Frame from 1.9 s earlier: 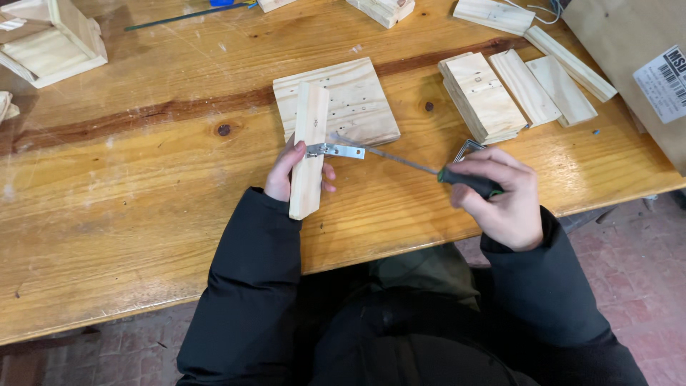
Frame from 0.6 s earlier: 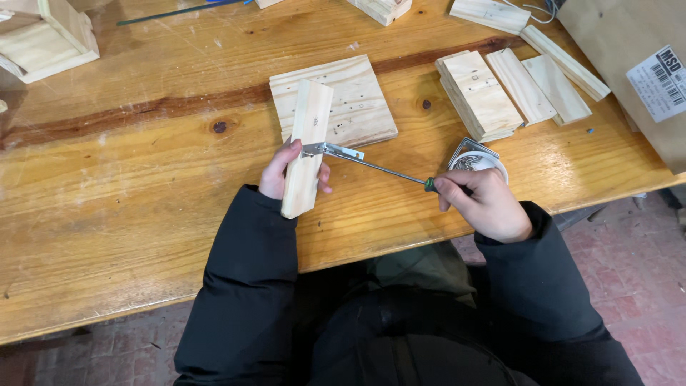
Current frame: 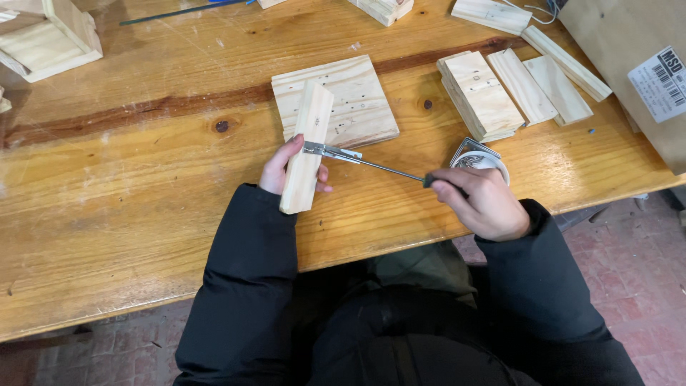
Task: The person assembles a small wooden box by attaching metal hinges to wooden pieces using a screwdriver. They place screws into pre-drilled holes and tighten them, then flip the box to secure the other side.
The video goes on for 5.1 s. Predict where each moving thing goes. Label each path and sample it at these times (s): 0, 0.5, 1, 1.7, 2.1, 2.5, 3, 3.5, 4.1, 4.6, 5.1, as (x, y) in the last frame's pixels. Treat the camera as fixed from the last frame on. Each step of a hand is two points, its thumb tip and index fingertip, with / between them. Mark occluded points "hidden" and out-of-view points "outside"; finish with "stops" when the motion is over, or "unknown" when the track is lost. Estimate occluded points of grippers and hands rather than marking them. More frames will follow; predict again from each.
black and green screwdriver: (409, 177) (408, 175) (409, 174) (408, 175) (411, 172) (411, 176) (412, 174) (413, 173) (410, 180) (426, 153) (427, 137)
left hand: (301, 139)/(319, 137) (303, 134)/(321, 144) (309, 133)/(323, 151) (311, 136)/(322, 151) (308, 134)/(324, 150) (312, 137)/(326, 155) (311, 136)/(328, 153) stops
right hand: (436, 179)/(428, 175) (429, 186)/(424, 163) (431, 184)/(429, 166) (433, 182)/(427, 164) (435, 182)/(430, 168) (435, 186)/(429, 174) (439, 180)/(430, 170) (435, 183)/(435, 170) (440, 181)/(433, 184) (457, 169)/(443, 154) (428, 159)/(437, 152)

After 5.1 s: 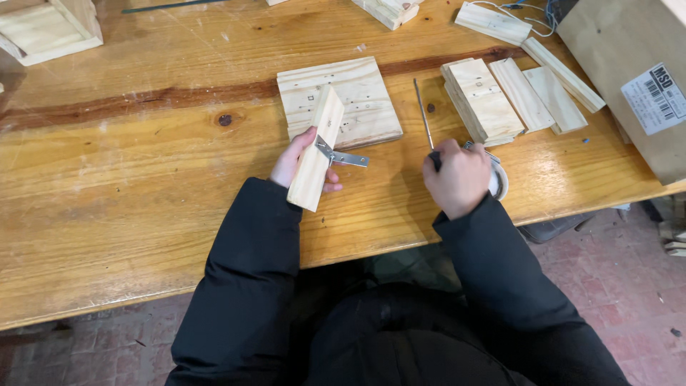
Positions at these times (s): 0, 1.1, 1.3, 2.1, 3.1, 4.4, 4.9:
black and green screwdriver: (430, 140) (428, 139) (428, 139) (428, 139) (431, 144) (404, 183) (402, 178)
narrow pine block with holes: (316, 148) (327, 151) (327, 150) (351, 149) (345, 147) (306, 146) (307, 145)
metal L-shaped bracket: (339, 157) (339, 157) (341, 158) (375, 158) (368, 153) (332, 151) (334, 153)
small metal screw: (329, 151) (340, 160) (344, 160) (480, 179) hidden hidden hidden
small metal screw: (320, 143) (334, 149) (333, 148) (354, 150) (347, 146) (314, 144) (315, 144)
left hand: (315, 128)/(332, 146) (332, 136)/(343, 156) (333, 135)/(343, 151) (347, 139)/(363, 152) (338, 135)/(358, 147) (306, 136)/(314, 130) (309, 136)/(316, 132)
right hand: (430, 162)/(439, 155) (343, 162)/(343, 159) (349, 158)/(349, 157) (485, 178)/(486, 175) (438, 167)/(446, 151) (428, 193)/(416, 183) (423, 189)/(415, 175)

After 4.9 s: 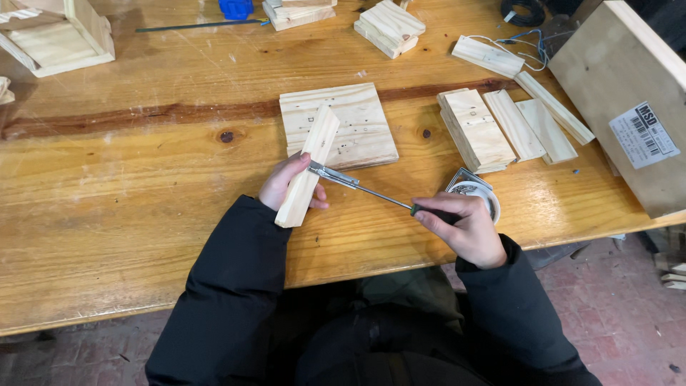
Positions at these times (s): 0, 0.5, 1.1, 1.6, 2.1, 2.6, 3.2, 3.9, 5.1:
left hand: (309, 157)/(316, 154) (312, 155)/(318, 161) (309, 155)/(316, 166) (309, 152)/(320, 168) (310, 156)/(317, 169) (310, 156)/(318, 168) (311, 155)/(323, 171) (310, 155)/(322, 172) (293, 145)/(317, 155)
right hand: (418, 215)/(411, 200) (413, 214)/(413, 197) (412, 217)/(412, 198) (426, 209)/(415, 208) (431, 210)/(421, 211) (430, 209)/(422, 208) (429, 210)/(431, 191) (431, 207)/(427, 203) (417, 215)/(417, 201)

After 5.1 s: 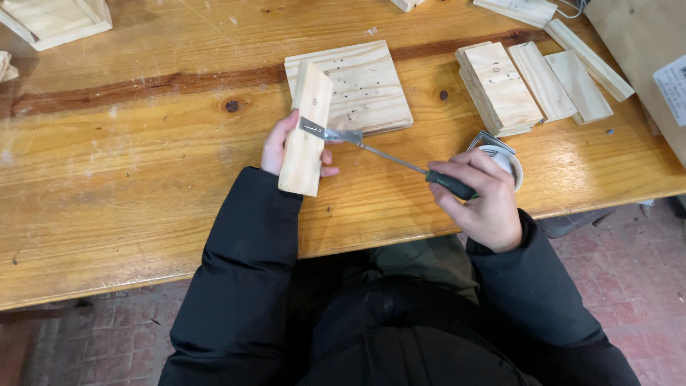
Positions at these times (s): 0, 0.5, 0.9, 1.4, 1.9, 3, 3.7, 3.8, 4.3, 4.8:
black and green screwdriver: (414, 168) (435, 126) (428, 125) stops
narrow pine block with holes: (305, 129) (311, 131) (319, 136) (323, 139) (322, 140) (342, 143) (357, 158) (362, 163) (380, 188) (387, 191)
metal L-shaped bracket: (330, 134) (340, 136) (352, 142) (350, 143) (341, 178) (365, 168) (434, 160) (436, 162) (453, 153) (490, 133)
small metal screw: (310, 127) (320, 130) (331, 135) (328, 141) (335, 149) hidden hidden hidden hidden hidden
left hand: (297, 112)/(323, 121) (304, 115)/(327, 126) (319, 120)/(337, 134) (328, 122)/(343, 130) (329, 120)/(353, 130) (329, 130)/(363, 137) (364, 144)/(369, 135) (364, 145)/(370, 140) (381, 176)/(352, 144) (439, 169)/(436, 146)
right hand: (431, 182)/(431, 166) (436, 146)/(448, 142) (432, 140)/(442, 132) (332, 144)/(333, 141) (338, 149)/(337, 149) (439, 171)/(443, 158) (447, 151)/(447, 150) (451, 154)/(450, 153) (471, 154)/(471, 152) (510, 142)/(510, 137)

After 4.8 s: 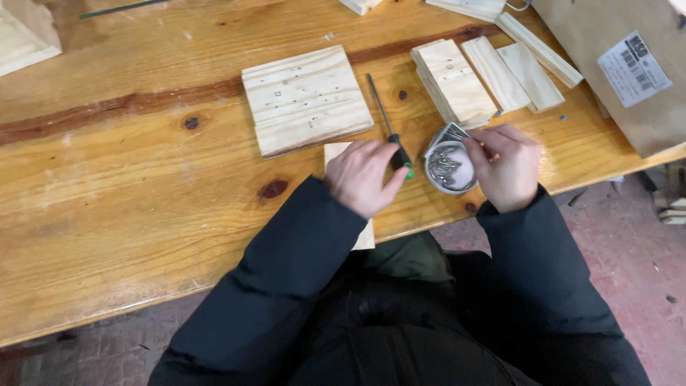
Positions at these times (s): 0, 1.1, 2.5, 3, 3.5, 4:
narrow pine block with holes: (349, 195) (349, 195) (450, 79) (460, 75) (464, 69) (479, 59)
metal L-shaped bracket: (452, 131) (440, 138) (435, 149) (435, 149) (435, 149) hidden
left hand: (403, 172)/(397, 149) (418, 154)/(412, 157) (407, 70)/(401, 46) (424, 61)/(417, 46) (426, 70)/(414, 39) (321, 147)/(310, 122)
right hand: (469, 138)/(468, 134) (467, 141)/(464, 140) (484, 117)/(486, 104) (480, 123)/(489, 100) (485, 122)/(489, 99) (404, 159)/(405, 154)

